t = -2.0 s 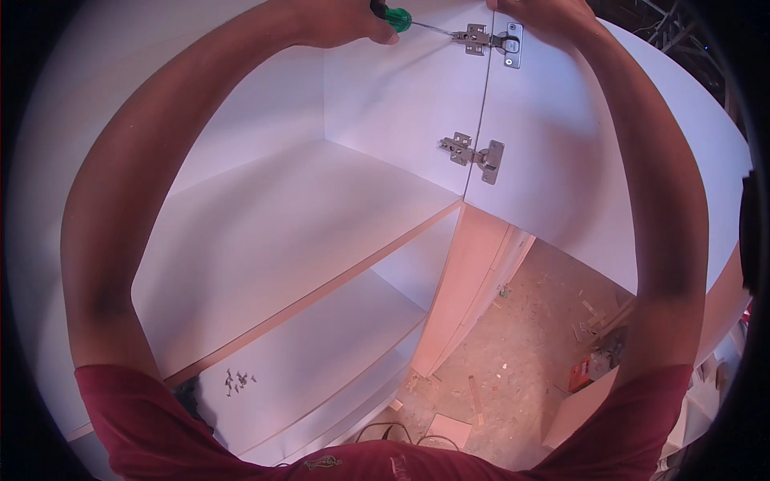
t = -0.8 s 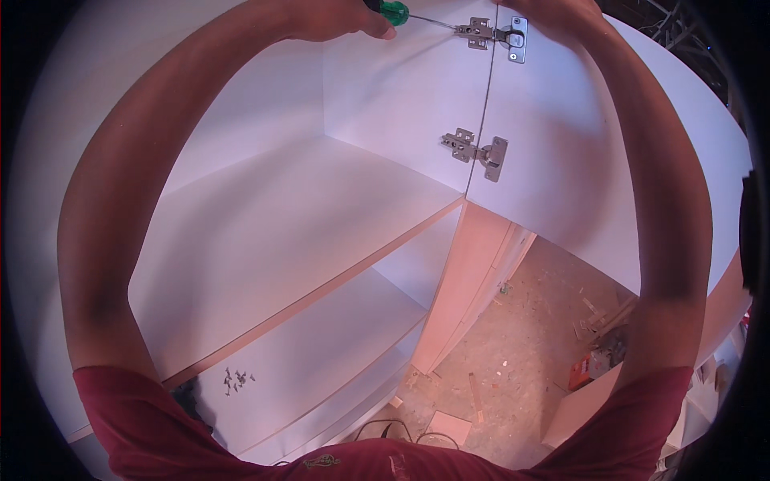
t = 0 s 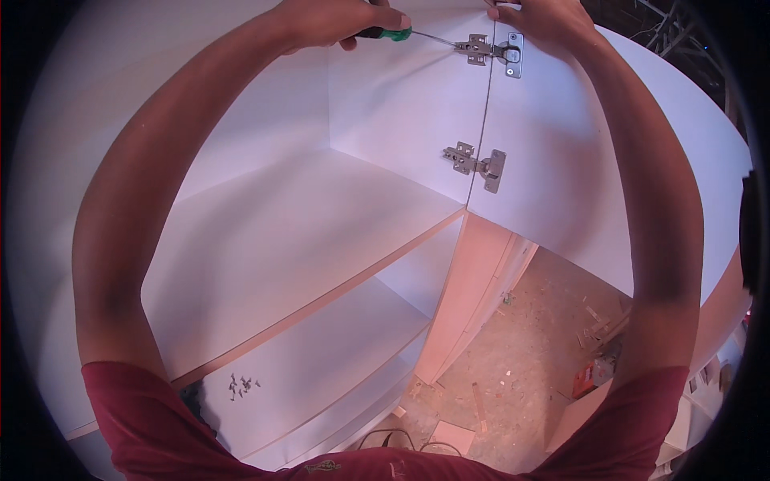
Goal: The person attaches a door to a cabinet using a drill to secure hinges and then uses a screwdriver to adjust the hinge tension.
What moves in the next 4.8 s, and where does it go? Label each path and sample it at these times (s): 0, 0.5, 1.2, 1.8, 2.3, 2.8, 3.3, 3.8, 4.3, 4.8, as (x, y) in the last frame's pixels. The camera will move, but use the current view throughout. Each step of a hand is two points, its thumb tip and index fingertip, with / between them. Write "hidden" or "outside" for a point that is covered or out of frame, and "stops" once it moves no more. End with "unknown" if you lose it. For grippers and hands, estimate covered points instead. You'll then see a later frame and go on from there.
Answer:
green and black screwdriver: (401, 32) (399, 39) (399, 46) (402, 32) (378, 27) (328, 460) outside outside outside outside
hinged cabinet door, wood front and white back: (609, 156) (601, 150) (619, 160) (620, 158) (612, 163) (689, 268) (217, 54) (230, 134) (280, 153) (277, 146)
left hand: (402, 26)/(371, 18) (374, 40)/(364, 26) (412, 33)/(384, 38) (390, 43)/(379, 26) (383, 46)/(342, 39) (330, 472)/(328, 466) outside outside outside outside
right hand: (498, 14)/(524, 18) (496, 12)/(518, 13) (705, 142)/(719, 116) (713, 255)/(716, 246) (700, 282)/(704, 266) unknown

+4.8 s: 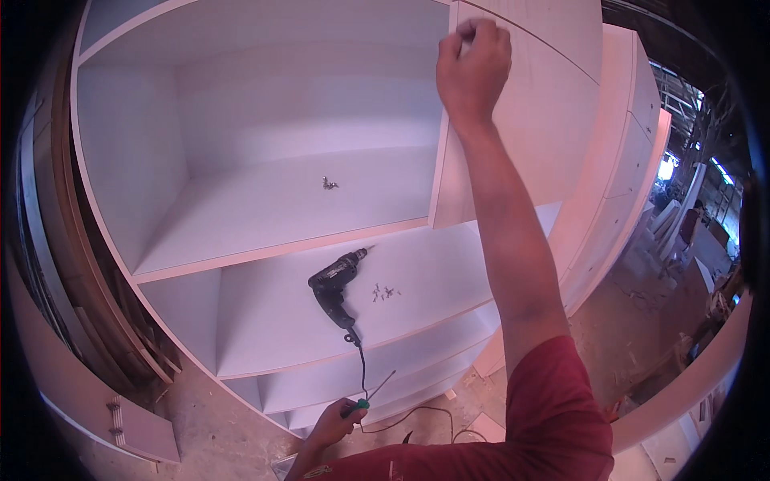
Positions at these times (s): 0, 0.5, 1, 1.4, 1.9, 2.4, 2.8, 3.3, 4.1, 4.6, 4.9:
green and black screwdriver: (363, 404) (359, 407) (365, 387) (382, 386) (371, 367) (330, 249) (518, 125) (471, 177) (431, 306) (431, 311) (430, 314)
hinged cabinet door, wood front and white back: (527, 130) (519, 130) (515, 130) (521, 128) (527, 121) (545, 125) (624, 186) (630, 168) (572, 157) (625, 171) (632, 171)
left hand: (365, 411)/(360, 410) (359, 414)/(354, 415) (366, 396)/(360, 393) (385, 395)/(380, 392) (376, 380)/(367, 371) (347, 286)/(315, 258) (513, 146)/(500, 127) (471, 205)/(462, 182) (425, 328)/(419, 308) (425, 333)/(420, 316) (422, 339)/(419, 324)
right hand: (451, 35)/(463, 32) (442, 256)/(454, 245) (443, 226)/(464, 186) (437, 210)/(421, 196) (438, 209)/(428, 202) (459, 241)/(462, 236) (565, 295)/(572, 309) (555, 289)/(576, 277) (499, 249)/(486, 223) (566, 290)/(586, 305) (575, 295)/(602, 310)

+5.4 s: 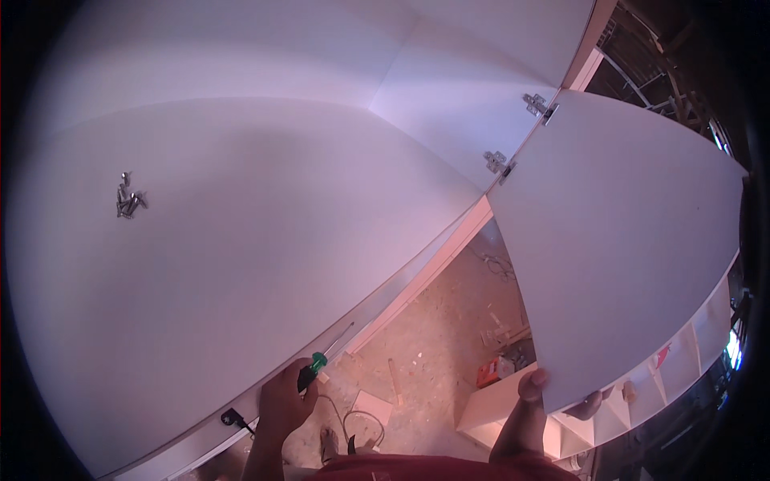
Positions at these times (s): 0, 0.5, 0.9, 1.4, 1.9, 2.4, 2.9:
hinged cabinet door, wood front and white back: (623, 234) (596, 210) (561, 177) (614, 233) (529, 179) (599, 218) (623, 247)
right hand: (540, 376)/(598, 396) (461, 322)/(533, 330) (422, 295)/(446, 304) (539, 361)/(602, 378) (411, 260)/(451, 280) (485, 331)/(528, 344) (536, 363)/(594, 374)

